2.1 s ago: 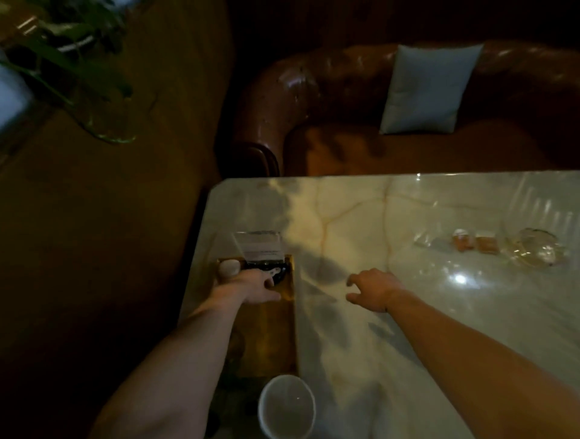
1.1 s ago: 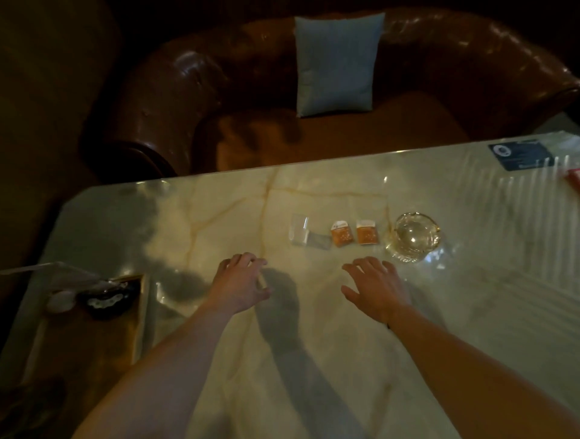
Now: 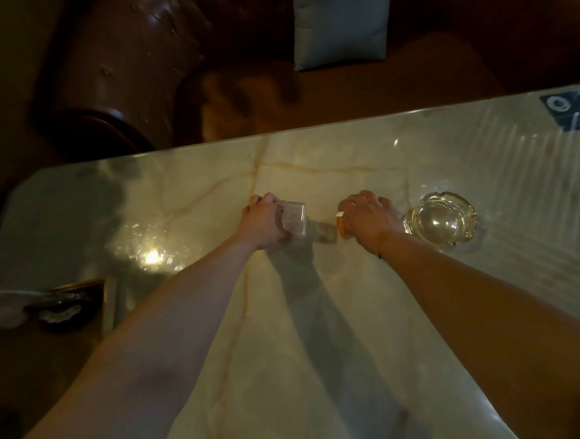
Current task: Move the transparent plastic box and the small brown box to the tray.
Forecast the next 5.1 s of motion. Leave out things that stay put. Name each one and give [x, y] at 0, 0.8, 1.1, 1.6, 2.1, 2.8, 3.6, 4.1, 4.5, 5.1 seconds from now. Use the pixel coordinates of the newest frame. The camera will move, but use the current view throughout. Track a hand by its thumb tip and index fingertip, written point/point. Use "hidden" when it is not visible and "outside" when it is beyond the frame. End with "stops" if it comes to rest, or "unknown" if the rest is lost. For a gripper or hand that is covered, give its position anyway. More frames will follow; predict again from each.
transparent plastic box: [292, 219] [276, 273] [266, 305] [220, 385] outside outside outside outside outside outside
small brown box with white top: [343, 224] [343, 283] [339, 306] [315, 359] [265, 404] outside [10, 391] [37, 372] [42, 368] [20, 377]
left hand: [295, 238]/[290, 214] [289, 294]/[276, 269] [281, 330]/[262, 300] [239, 412]/[218, 362] outside/[129, 408] outside outside outside outside outside/[5, 359]
right hand: [350, 224]/[342, 205] [334, 292]/[340, 273] [339, 314]/[342, 291] [322, 360]/[321, 346] [267, 394]/[266, 384] outside/[94, 422] [22, 396]/[30, 371] [38, 375]/[53, 353] [46, 371]/[62, 349] [29, 384]/[48, 363]

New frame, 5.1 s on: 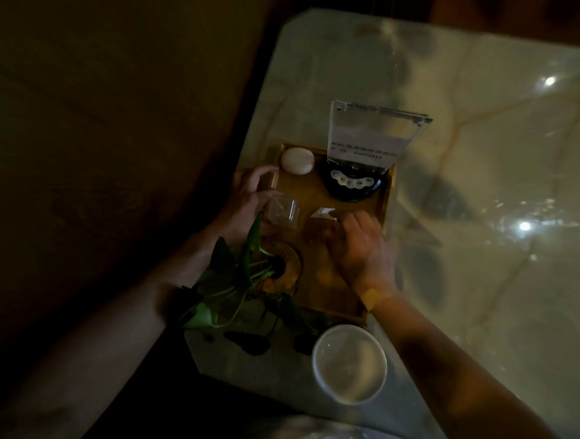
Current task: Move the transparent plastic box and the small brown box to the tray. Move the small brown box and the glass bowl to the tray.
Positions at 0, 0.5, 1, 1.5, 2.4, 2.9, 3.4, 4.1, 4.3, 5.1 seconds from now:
transparent plastic box: [284, 212] [282, 212] [283, 204] [285, 189] stops
small brown box with white top: [320, 224] [322, 222] [319, 212] [317, 205] stops
left hand: [290, 231]/[286, 200] [280, 230]/[276, 203] [280, 222]/[278, 196] [283, 207]/[278, 180] [282, 210]/[272, 167] [268, 219]/[263, 199] [338, 209]/[319, 205] outside outside outside
right hand: [329, 234]/[336, 222] [322, 269]/[318, 232] [318, 259]/[315, 223] [314, 252]/[312, 213] [314, 256]/[311, 209] [353, 240]/[350, 219] [459, 258]/[456, 233] outside outside outside

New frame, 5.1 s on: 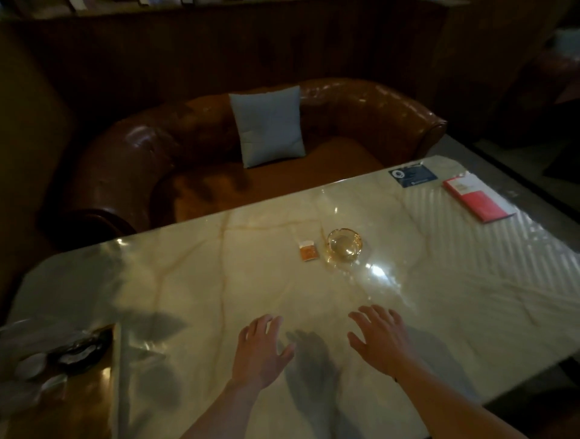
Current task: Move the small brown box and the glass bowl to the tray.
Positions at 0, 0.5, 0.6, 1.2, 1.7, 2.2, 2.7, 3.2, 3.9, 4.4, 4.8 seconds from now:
small brown box with white top: [307, 251] [307, 251] [307, 251] [307, 251] [308, 252] [309, 255] [310, 278] [292, 302] [223, 362] [181, 380] [178, 375]
round glass bowl: [343, 245] [343, 245] [343, 245] [343, 245] [342, 246] [343, 249] [353, 264] [343, 276] [280, 333] [246, 363] [247, 358]
left hand: [293, 343]/[281, 315] [307, 311]/[294, 290] [310, 303]/[297, 284] [310, 262]/[299, 251] [313, 253]/[306, 238] [311, 255]/[305, 247] [308, 274]/[306, 269] [292, 297]/[288, 292] [220, 354]/[215, 351] [178, 372]/[173, 368] [175, 368]/[170, 364]
right hand: [348, 333]/[350, 316] [358, 301]/[358, 285] [359, 291]/[358, 276] [352, 258]/[342, 230] [347, 265]/[334, 225] [346, 266]/[337, 230] [358, 286]/[344, 246] [352, 306]/[331, 255] [281, 376]/[263, 305] [240, 411]/[231, 331] [247, 406]/[232, 328]

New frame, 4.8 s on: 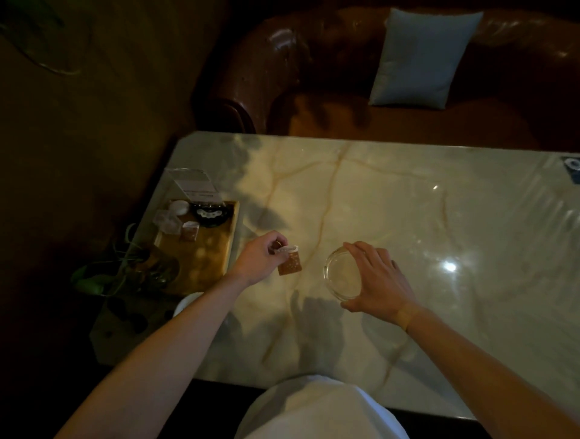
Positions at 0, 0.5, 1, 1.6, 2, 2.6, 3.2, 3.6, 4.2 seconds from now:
small brown box with white top: [289, 260] [271, 254] [208, 239] [182, 235] [194, 239] [209, 237] [215, 236] stops
round glass bowl: [349, 273] [337, 263] [274, 253] [221, 259] [202, 264] [193, 264] stops
left hand: [289, 253]/[288, 248] [271, 246]/[270, 240] [210, 233]/[210, 227] [185, 230]/[185, 225] [196, 235]/[197, 229] [211, 233]/[210, 229] [218, 228]/[213, 225] [219, 228]/[220, 220] [216, 230]/[218, 217]
right hand: [341, 308]/[346, 243] [330, 298]/[332, 234] [264, 286]/[274, 226] [210, 291]/[224, 232] [188, 287]/[210, 241] [179, 286]/[201, 241] [186, 286]/[201, 247] [189, 293]/[203, 250] [184, 286]/[197, 247]

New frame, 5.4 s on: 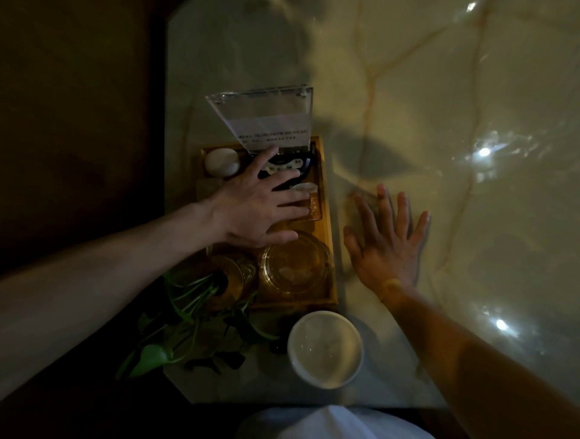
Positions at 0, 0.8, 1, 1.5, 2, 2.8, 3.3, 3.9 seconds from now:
left hand: [296, 232]/[305, 206] [290, 228]/[296, 209] [287, 241]/[293, 221] [296, 232]/[294, 225] [294, 233]/[291, 230] stops

